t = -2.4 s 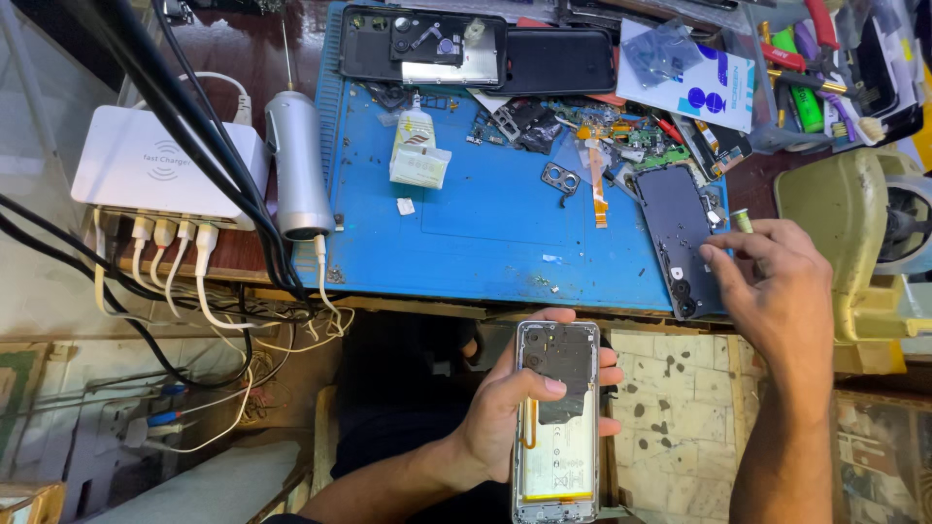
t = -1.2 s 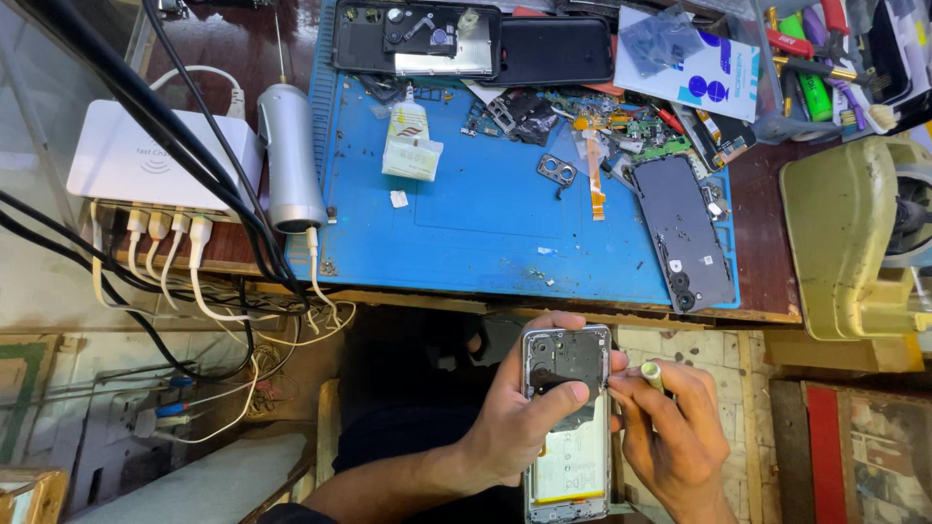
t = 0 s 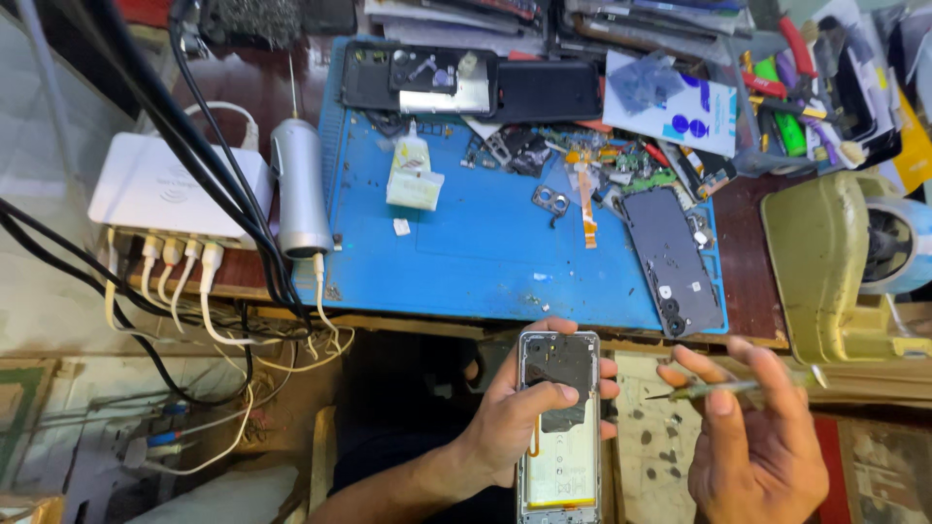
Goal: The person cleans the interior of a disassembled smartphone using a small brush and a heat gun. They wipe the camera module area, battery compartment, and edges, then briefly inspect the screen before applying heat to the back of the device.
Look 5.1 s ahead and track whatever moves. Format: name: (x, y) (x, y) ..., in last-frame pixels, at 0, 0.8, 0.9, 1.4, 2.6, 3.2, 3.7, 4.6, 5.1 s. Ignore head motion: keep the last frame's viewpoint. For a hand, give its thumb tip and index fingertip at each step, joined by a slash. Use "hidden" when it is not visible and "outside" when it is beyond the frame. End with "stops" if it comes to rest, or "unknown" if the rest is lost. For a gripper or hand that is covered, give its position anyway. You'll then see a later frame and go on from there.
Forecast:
opened smartphone with exposed battery: (559, 429) (549, 411) (549, 410) (549, 408) (549, 407) (549, 410) (549, 412) (559, 437) (555, 438)
small green screwdriver: (732, 387) (678, 376) (677, 376) (662, 380) (656, 378) (758, 280) (713, 244) (660, 332) (648, 345)
left hand: (568, 394)/(573, 328) (559, 373)/(564, 309) (559, 372)/(564, 307) (559, 372)/(561, 307) (560, 369)/(562, 307) (558, 372)/(567, 307) (541, 356)/(565, 314) (510, 337)/(584, 324) (512, 344)/(575, 332)
right hand: (715, 399)/(756, 359) (636, 374)/(718, 365) (635, 374)/(716, 368) (626, 379)/(699, 381) (622, 381)/(690, 384) (720, 290)/(725, 272) (687, 269)/(691, 260) (620, 350)/(624, 340) (612, 357)/(614, 343)

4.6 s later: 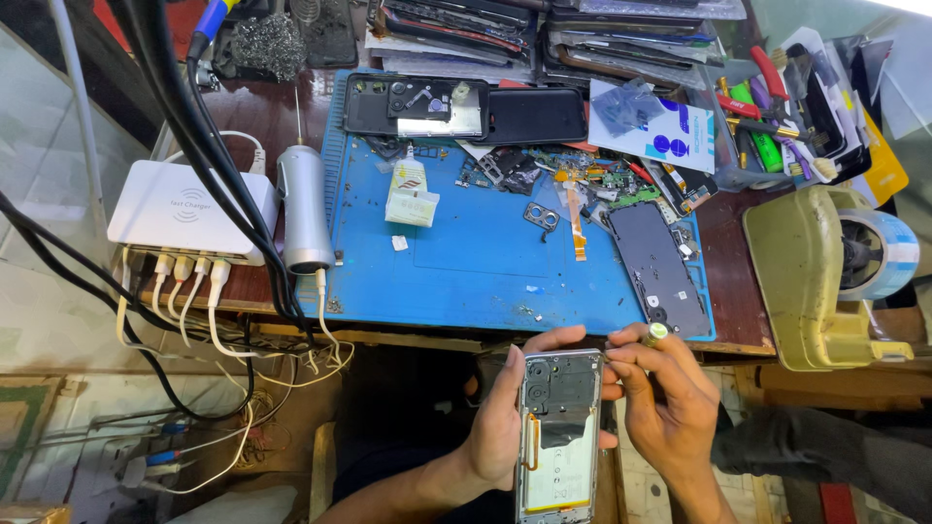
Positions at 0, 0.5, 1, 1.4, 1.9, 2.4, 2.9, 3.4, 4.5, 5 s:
opened smartphone with exposed battery: (559, 442) (556, 444) (554, 448) (551, 452) (550, 461) (549, 464) (548, 462) (547, 463) (545, 454) (551, 454)
small green screwdriver: (652, 338) (642, 351) (627, 377) (623, 377) (627, 387) (626, 384) (703, 373) (682, 382) (640, 399) (650, 392)
left hand: (509, 346)/(579, 333) (512, 354)/(571, 341) (518, 356)/(571, 343) (520, 354)/(576, 347) (522, 362)/(583, 360) (526, 363)/(588, 357) (516, 357)/(599, 368) (511, 357)/(595, 371) (512, 354)/(587, 362) (515, 353)/(590, 362)
right hand: (615, 357)/(618, 347) (608, 364)/(609, 350) (607, 370)/(601, 353) (605, 373)/(598, 368) (609, 379)/(599, 374) (605, 383)/(598, 375) (682, 379)/(808, 361) (649, 384)/(741, 368) (626, 401)/(683, 405) (622, 391)/(694, 399)

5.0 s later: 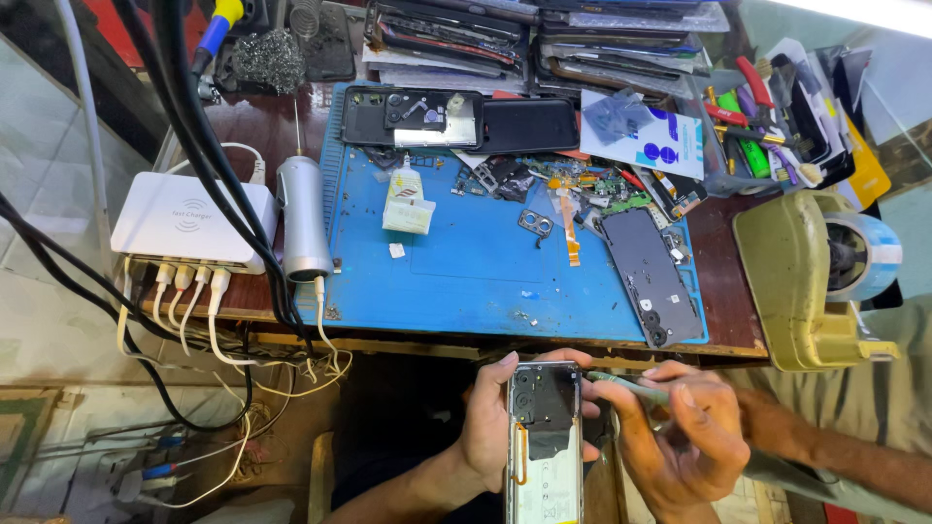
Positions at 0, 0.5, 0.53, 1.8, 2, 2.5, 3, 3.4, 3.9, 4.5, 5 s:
opened smartphone with exposed battery: (546, 454) (550, 455) (548, 456) (560, 459) (558, 460) (554, 461) (552, 465) (552, 468) (565, 473) (563, 477) (567, 480)
small green screwdriver: (641, 390) (739, 338) (746, 321) (631, 362) (605, 382) (597, 374) (577, 383) (573, 388) (583, 363) stops
left hand: (509, 355)/(583, 363) (511, 354)/(590, 362) (511, 355)/(589, 362) (526, 358)/(604, 365) (528, 365)/(598, 364) (512, 357)/(594, 361) (524, 362)/(599, 367) (525, 367)/(596, 372) (539, 365)/(611, 408) (539, 364)/(614, 409) (545, 369)/(616, 411)
right hand: (614, 390)/(683, 395) (703, 341)/(720, 314) (705, 331)/(717, 303) (608, 400)/(609, 382) (579, 403)/(583, 388) (570, 397)/(577, 384) (555, 394)/(558, 383) (562, 400)/(556, 380) (568, 394)/(561, 387) (562, 397)/(562, 393) (570, 404)/(568, 393)

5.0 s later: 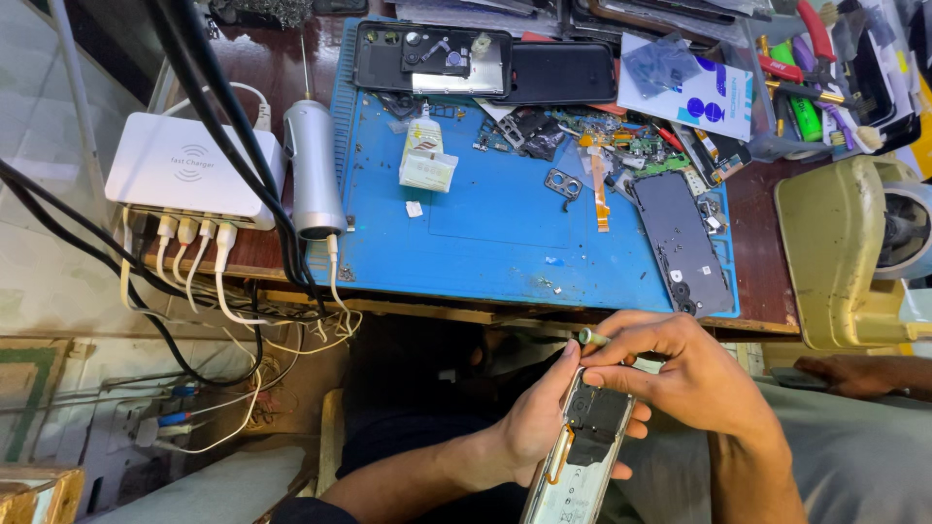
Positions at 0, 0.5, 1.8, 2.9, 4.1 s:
small green screwdriver: (609, 344) (607, 340) (637, 400) (636, 379) (717, 224)
left hand: (565, 342)/(637, 387) (563, 339)/(640, 386) (560, 339)/(635, 360) (553, 338)/(628, 364) (546, 324)/(629, 351)
right hand: (593, 381)/(591, 369) (592, 369)/(580, 365) (622, 407)/(690, 396) (618, 394)/(685, 376) (690, 252)/(700, 246)

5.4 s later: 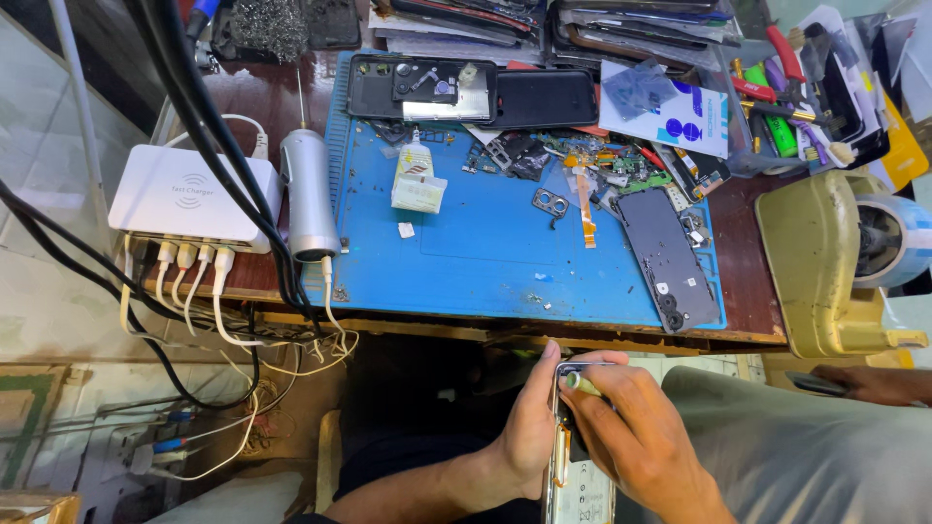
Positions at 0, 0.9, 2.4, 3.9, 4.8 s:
small green screwdriver: (585, 386) (586, 408) (588, 404) (585, 397) (660, 388)
left hand: (551, 349)/(620, 364) (557, 351)/(626, 371) (554, 354)/(621, 372) (551, 351)/(616, 368) (563, 357)/(634, 382)
right hand: (574, 409)/(571, 386) (574, 428)/(580, 405) (562, 477)/(579, 401) (558, 446)/(567, 391) (624, 398)/(724, 376)

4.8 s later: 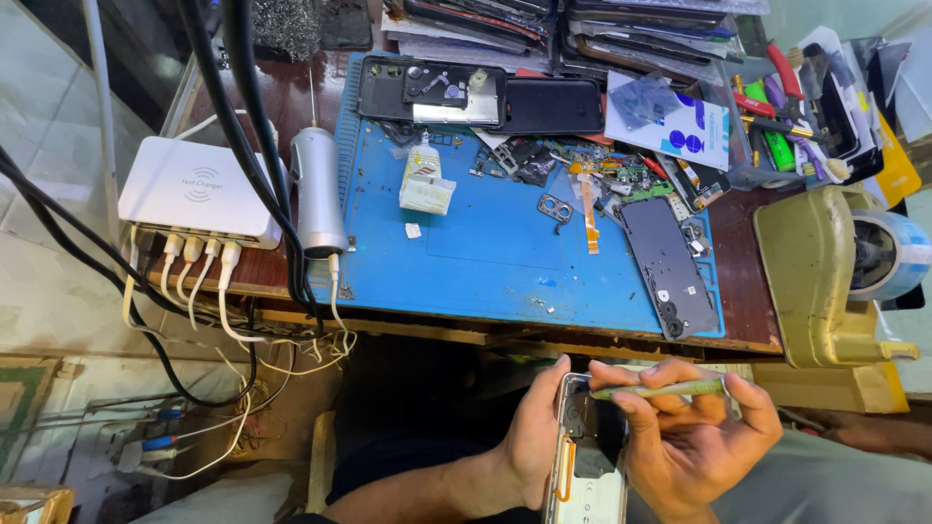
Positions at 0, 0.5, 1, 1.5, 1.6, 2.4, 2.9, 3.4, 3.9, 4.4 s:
opened smartphone with exposed battery: (588, 463) (587, 466) (585, 463) (584, 462) (585, 463) (572, 454) (562, 444) (569, 449) (569, 451) (572, 459)
small green screwdriver: (661, 390) (638, 430) (637, 418) (633, 413) (633, 414) (746, 267) (696, 249) (650, 359) (657, 363) (676, 397)
left hand: (564, 359)/(633, 385) (564, 358)/(635, 379) (560, 356)/(629, 376) (554, 358)/(622, 377) (555, 359)/(624, 385) (538, 341)/(621, 360) (518, 329)/(611, 354) (532, 342)/(615, 354) (528, 347)/(612, 356) (525, 348)/(611, 359)
right hand: (625, 400)/(724, 378) (594, 429)/(684, 432) (621, 425)/(694, 420) (607, 413)/(687, 408) (596, 417)/(688, 416) (707, 283)/(713, 255) (676, 275)/(682, 267) (618, 390)/(625, 375) (626, 385)/(631, 371) (638, 416)/(645, 405)

